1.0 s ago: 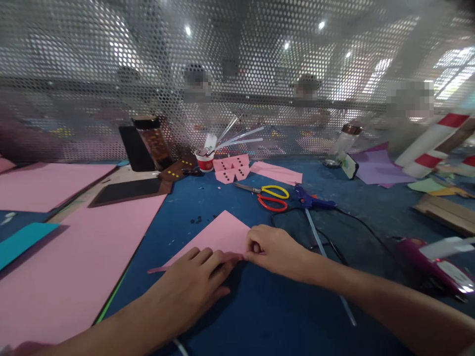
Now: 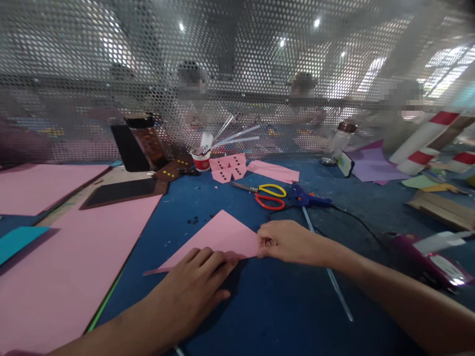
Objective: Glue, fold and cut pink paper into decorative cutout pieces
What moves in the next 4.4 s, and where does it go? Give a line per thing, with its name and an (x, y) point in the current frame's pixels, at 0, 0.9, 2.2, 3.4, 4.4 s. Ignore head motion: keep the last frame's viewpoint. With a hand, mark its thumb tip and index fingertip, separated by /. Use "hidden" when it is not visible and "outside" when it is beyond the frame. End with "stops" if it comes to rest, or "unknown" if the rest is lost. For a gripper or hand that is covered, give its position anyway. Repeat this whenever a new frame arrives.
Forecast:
right hand: (262, 252)/(266, 251) (275, 253)/(278, 249) (248, 253)/(252, 249) (272, 251)/(269, 247) (259, 248)/(254, 252)

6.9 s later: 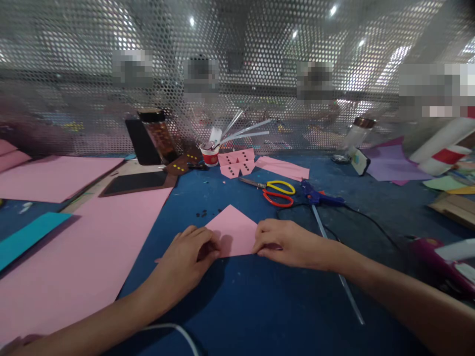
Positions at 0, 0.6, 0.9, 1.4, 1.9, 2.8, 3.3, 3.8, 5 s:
left hand: (218, 249)/(218, 252) (212, 250)/(211, 254) (209, 250)/(208, 253) (205, 250)/(205, 251) (204, 251)/(197, 255) (192, 252)/(195, 251) (187, 254)/(187, 257) unknown

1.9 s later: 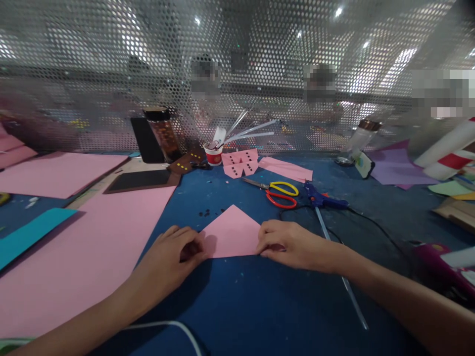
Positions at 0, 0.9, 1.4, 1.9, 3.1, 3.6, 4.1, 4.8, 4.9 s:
left hand: (207, 250)/(200, 254) (195, 250)/(198, 250) (190, 253)/(190, 256) unknown
right hand: (265, 252)/(258, 258) (266, 252)/(258, 258) (265, 253)/(258, 258) (266, 254)/(259, 258) (266, 252)/(262, 255) (259, 257)/(261, 255) (260, 254)/(261, 256) (261, 246)/(264, 249) (263, 247)/(265, 249)

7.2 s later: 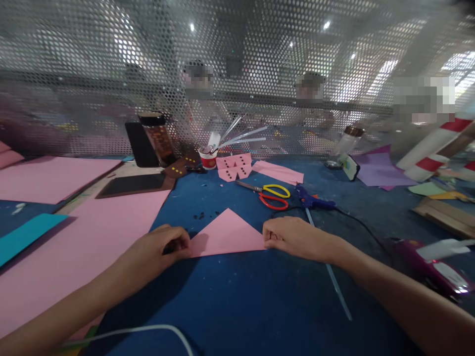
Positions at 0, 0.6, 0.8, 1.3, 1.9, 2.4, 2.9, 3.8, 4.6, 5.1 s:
left hand: (191, 249)/(187, 250) (186, 249)/(182, 251) (185, 251)/(180, 252) (185, 251)/(178, 252) (184, 253)/(189, 259) (207, 249)/(201, 253) (204, 254)/(218, 248) (207, 259)/(222, 252) (201, 259)/(223, 251) (202, 259)/(221, 252)
right hand: (268, 244)/(270, 243) (271, 244)/(271, 243) (272, 242)/(270, 242) (273, 242)/(271, 243) (273, 242)/(266, 246) (247, 247)/(248, 248) (247, 245)/(248, 246) (244, 252)/(242, 251) (237, 264)/(227, 247) (242, 257)/(227, 250)

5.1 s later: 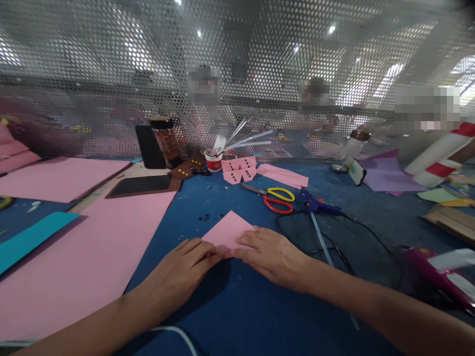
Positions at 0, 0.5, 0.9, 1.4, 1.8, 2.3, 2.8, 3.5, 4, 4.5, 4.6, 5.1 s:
left hand: (207, 261)/(225, 254) (220, 284)/(232, 261) (218, 282)/(230, 261) (215, 277)/(229, 260) (212, 273)/(228, 262) (203, 258)/(222, 258) (225, 251)/(219, 256) stops
right hand: (246, 260)/(232, 253) (250, 262)/(233, 255) (251, 262)/(236, 255) (256, 266)/(241, 257) (260, 265)/(245, 258) (252, 255)/(247, 254) (249, 250)/(248, 252) (251, 250)/(249, 250) (250, 250)/(254, 250) (252, 250)/(257, 249) (254, 249)/(257, 249) (261, 249)/(260, 249)

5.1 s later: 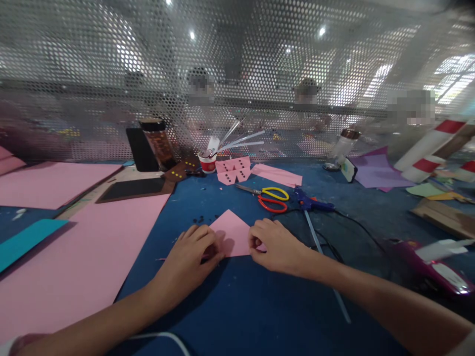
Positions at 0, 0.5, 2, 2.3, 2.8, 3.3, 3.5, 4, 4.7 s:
left hand: (224, 252)/(217, 254) (224, 251)/(216, 255) (205, 254)/(205, 255) (201, 255)/(204, 254) (198, 253)/(199, 251) (195, 255)/(194, 252) (193, 255)/(192, 252) (191, 256)/(189, 254) (185, 253)/(182, 254)
right hand: (256, 248)/(255, 248) (265, 248)/(260, 249) (272, 245)/(262, 250) stops

